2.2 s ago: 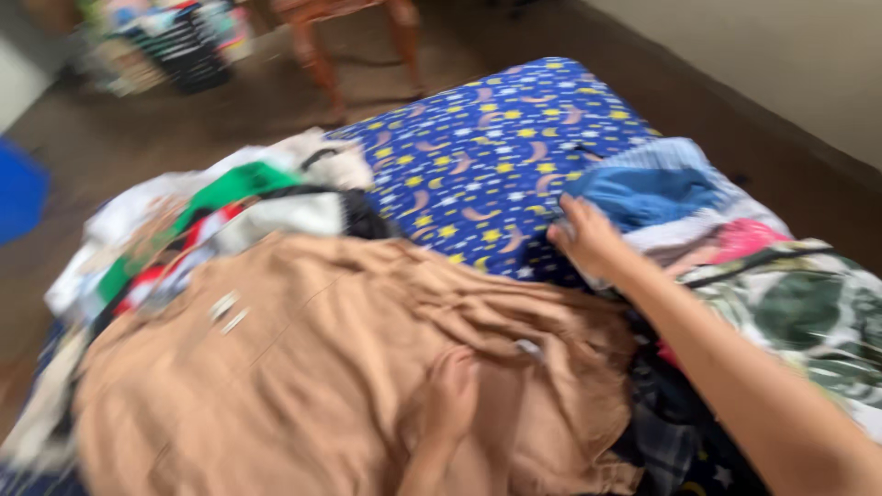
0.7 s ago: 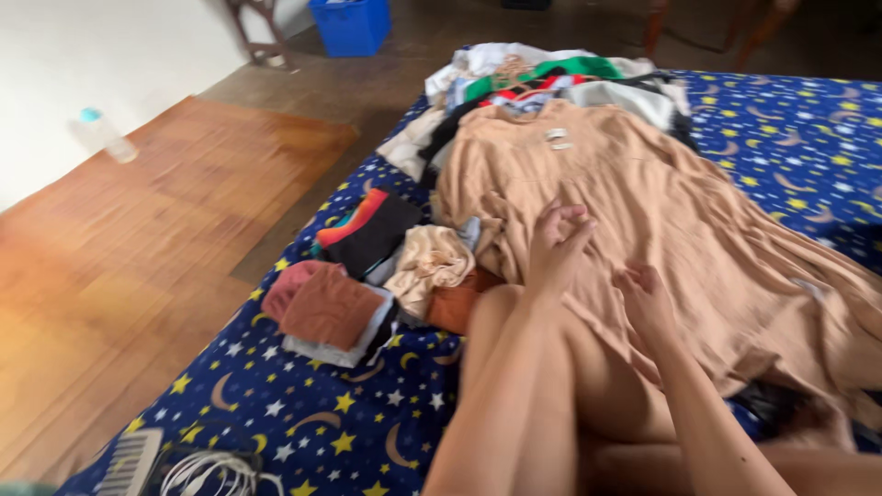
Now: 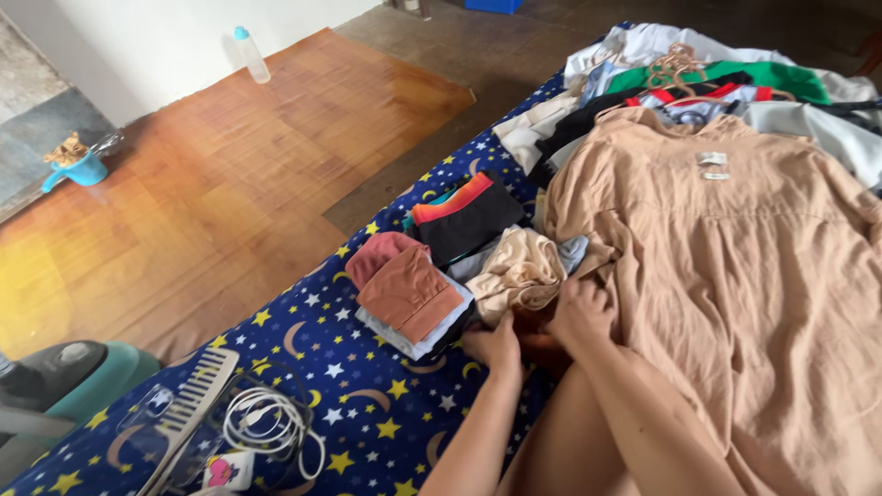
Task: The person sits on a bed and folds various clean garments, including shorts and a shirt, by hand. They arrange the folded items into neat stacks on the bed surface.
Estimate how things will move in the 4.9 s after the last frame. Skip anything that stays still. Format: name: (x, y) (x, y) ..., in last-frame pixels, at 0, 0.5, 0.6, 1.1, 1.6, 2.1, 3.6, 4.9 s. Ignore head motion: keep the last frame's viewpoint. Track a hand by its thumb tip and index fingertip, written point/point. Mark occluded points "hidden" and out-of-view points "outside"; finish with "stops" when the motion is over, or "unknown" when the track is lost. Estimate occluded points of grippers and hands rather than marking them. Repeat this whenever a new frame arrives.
folded rust-orange underwear: (537, 338) (536, 334) (540, 332) (556, 320) (542, 321) (529, 324) (722, 331) (531, 266)
stack of cream and light blue garments: (520, 273) (520, 273) (520, 273) (520, 273) (520, 273) (520, 273) (553, 286) (532, 288)
left hand: (509, 311)/(483, 324) (505, 331)/(495, 327) (506, 339)/(496, 333) (539, 345)/(530, 341) (535, 334)/(528, 327) (496, 307)/(514, 299) (538, 273)/(540, 264) (540, 258)/(521, 260)
right hand: (547, 323)/(571, 284) (545, 343)/(549, 320) (540, 356)/(542, 328) (560, 313)/(575, 297) (556, 309)/(557, 293) (555, 333)/(544, 306) (729, 340)/(729, 331) (545, 270)/(549, 279)

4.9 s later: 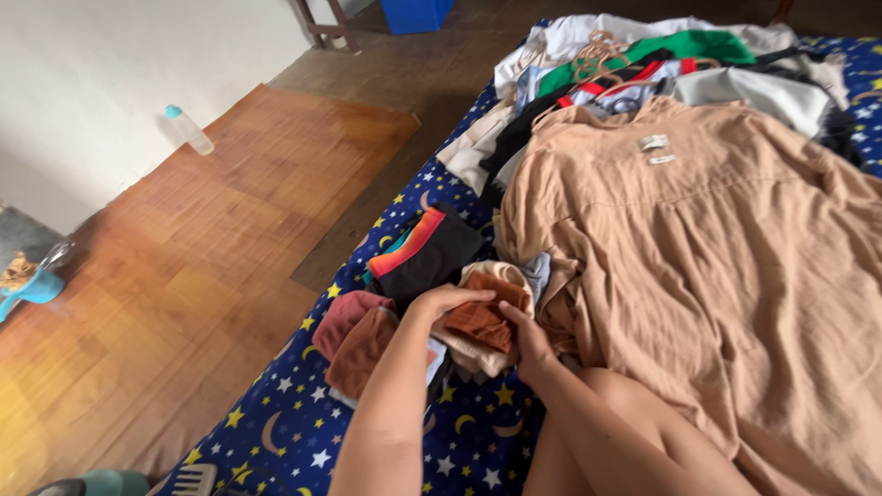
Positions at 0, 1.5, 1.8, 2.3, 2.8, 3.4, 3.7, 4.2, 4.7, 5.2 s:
tan button-up shirt: (703, 262) (703, 262) (703, 262) (750, 296) (791, 336) outside outside outside stops
folded rust-orange underwear: (485, 310) (243, 481) (292, 462) (292, 462) (292, 462) (292, 462) (292, 462) hidden hidden hidden
stack of cream and light blue garments: (489, 338) outside (269, 464) (269, 464) (269, 464) (269, 464) (269, 464) hidden hidden hidden
purple plastic hanger: hidden hidden hidden hidden (749, 308) (749, 308) (749, 308) (726, 287) outside hidden
left hand: (494, 297)/(479, 298) (329, 456)/(285, 463) (549, 372)/(526, 361) (642, 309)/(630, 313) (593, 285)/(519, 268) outside (835, 491)/(866, 482) (663, 301)/(648, 290) (854, 390)/(865, 405) unknown
right hand: (500, 310)/(511, 313) (414, 384)/(411, 357) (611, 344)/(615, 332) (699, 378)/(694, 374) outside outside (796, 446)/(786, 438) (778, 460)/(771, 439) outside unknown

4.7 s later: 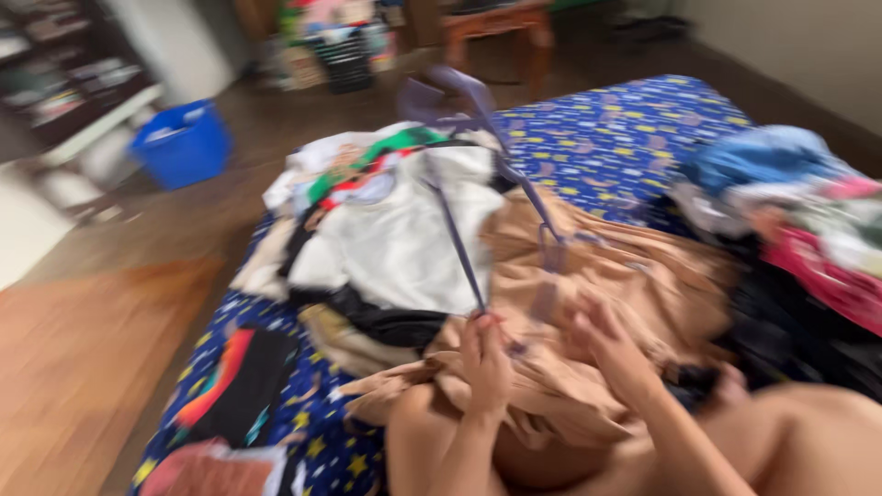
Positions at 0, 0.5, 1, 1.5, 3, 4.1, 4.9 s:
purple plastic hanger: (496, 220) hidden outside outside hidden hidden hidden
left hand: (491, 314)/(504, 319) outside outside outside outside outside outside
right hand: (583, 321)/(576, 301) outside outside outside outside outside outside

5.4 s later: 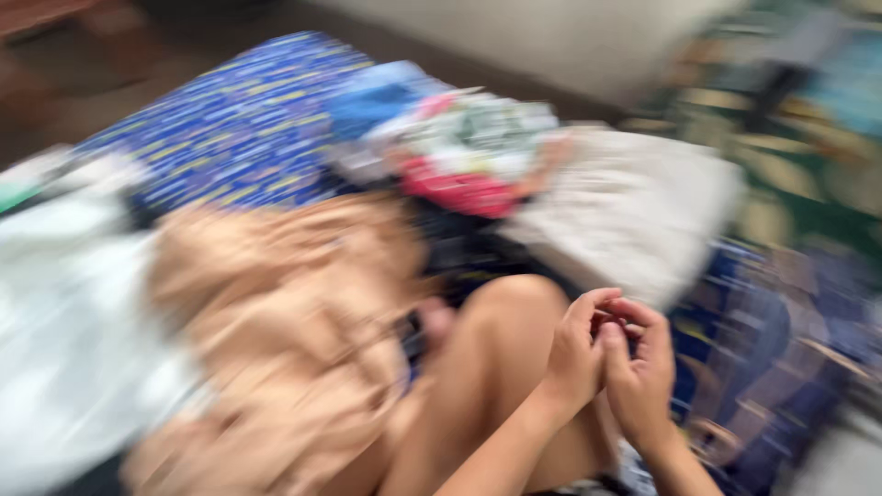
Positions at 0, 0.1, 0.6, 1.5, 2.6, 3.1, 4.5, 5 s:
tan button-up shirt: (283, 338) (283, 338) (319, 349) (268, 369) (313, 339) (331, 353) (312, 331) (312, 315)
left hand: (605, 328)/(611, 307) (489, 330)/(486, 308) (282, 452)/(283, 429) outside/(306, 435) (215, 424)/(189, 408) (320, 442)/(287, 436) (293, 398)/(252, 399) (229, 352)/(229, 336)
right hand: (604, 332)/(614, 309) (497, 330)/(497, 306) (371, 332)/(377, 318) (288, 333)/(273, 322) (317, 361)/(324, 330) (314, 329)/(307, 320) (320, 307)/(328, 291) (335, 262)/(321, 264)

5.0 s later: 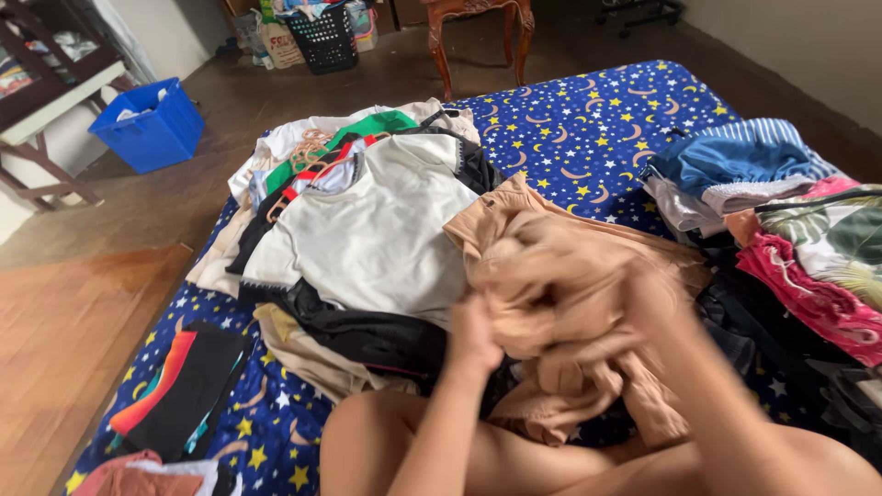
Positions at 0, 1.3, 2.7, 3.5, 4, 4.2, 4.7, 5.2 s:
tan button-up shirt: (565, 296) (576, 303) (551, 287) (555, 279) (552, 281) (548, 276) (559, 295) (561, 299)
left hand: (486, 284)/(489, 270) (535, 315)/(534, 298) (542, 267)/(553, 256) (538, 249)/(549, 246) (532, 257)/(527, 256) (558, 283)/(560, 269) (545, 282)/(547, 278) (480, 268)/(484, 262)
right hand: (616, 261)/(600, 255) (602, 324)/(585, 284) (567, 289)/(593, 261) (578, 282)/(588, 275) (614, 247)/(610, 250) (597, 261)/(599, 261) (610, 256)/(631, 248) (543, 362)/(541, 349)

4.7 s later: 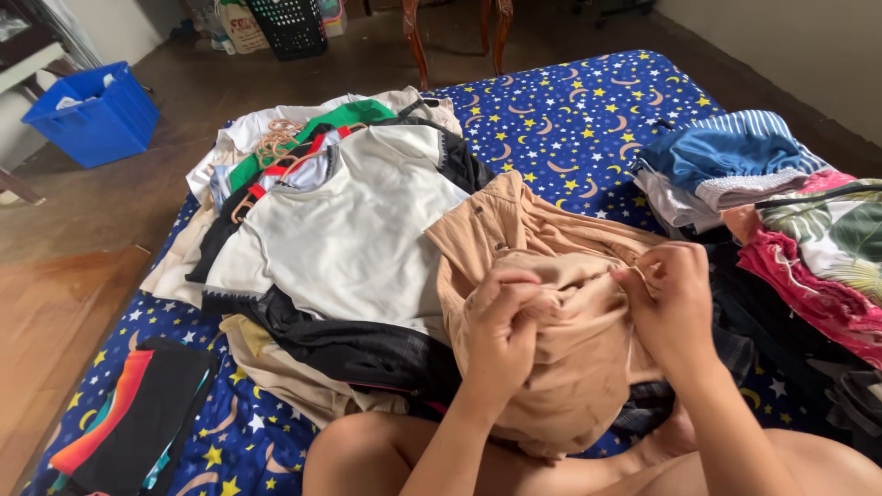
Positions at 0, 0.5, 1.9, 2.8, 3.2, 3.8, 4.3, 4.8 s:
tan button-up shirt: (565, 317) (565, 318) (565, 302) (556, 301) (557, 299) (557, 304) (554, 296) (557, 293)
left hand: (550, 304)/(552, 299) (473, 283)/(477, 275) (504, 266)/(548, 267) (525, 290)/(539, 278) (538, 287)/(543, 286) (543, 317)/(548, 314) (512, 293)/(513, 293) (533, 299)/(534, 302)
right hand: (619, 271)/(643, 262) (548, 391)/(545, 377) (612, 277)/(574, 271) (592, 306)/(586, 265) (603, 303)/(574, 290) (581, 307)/(572, 276) (564, 324)/(564, 276) (580, 292)/(588, 270)

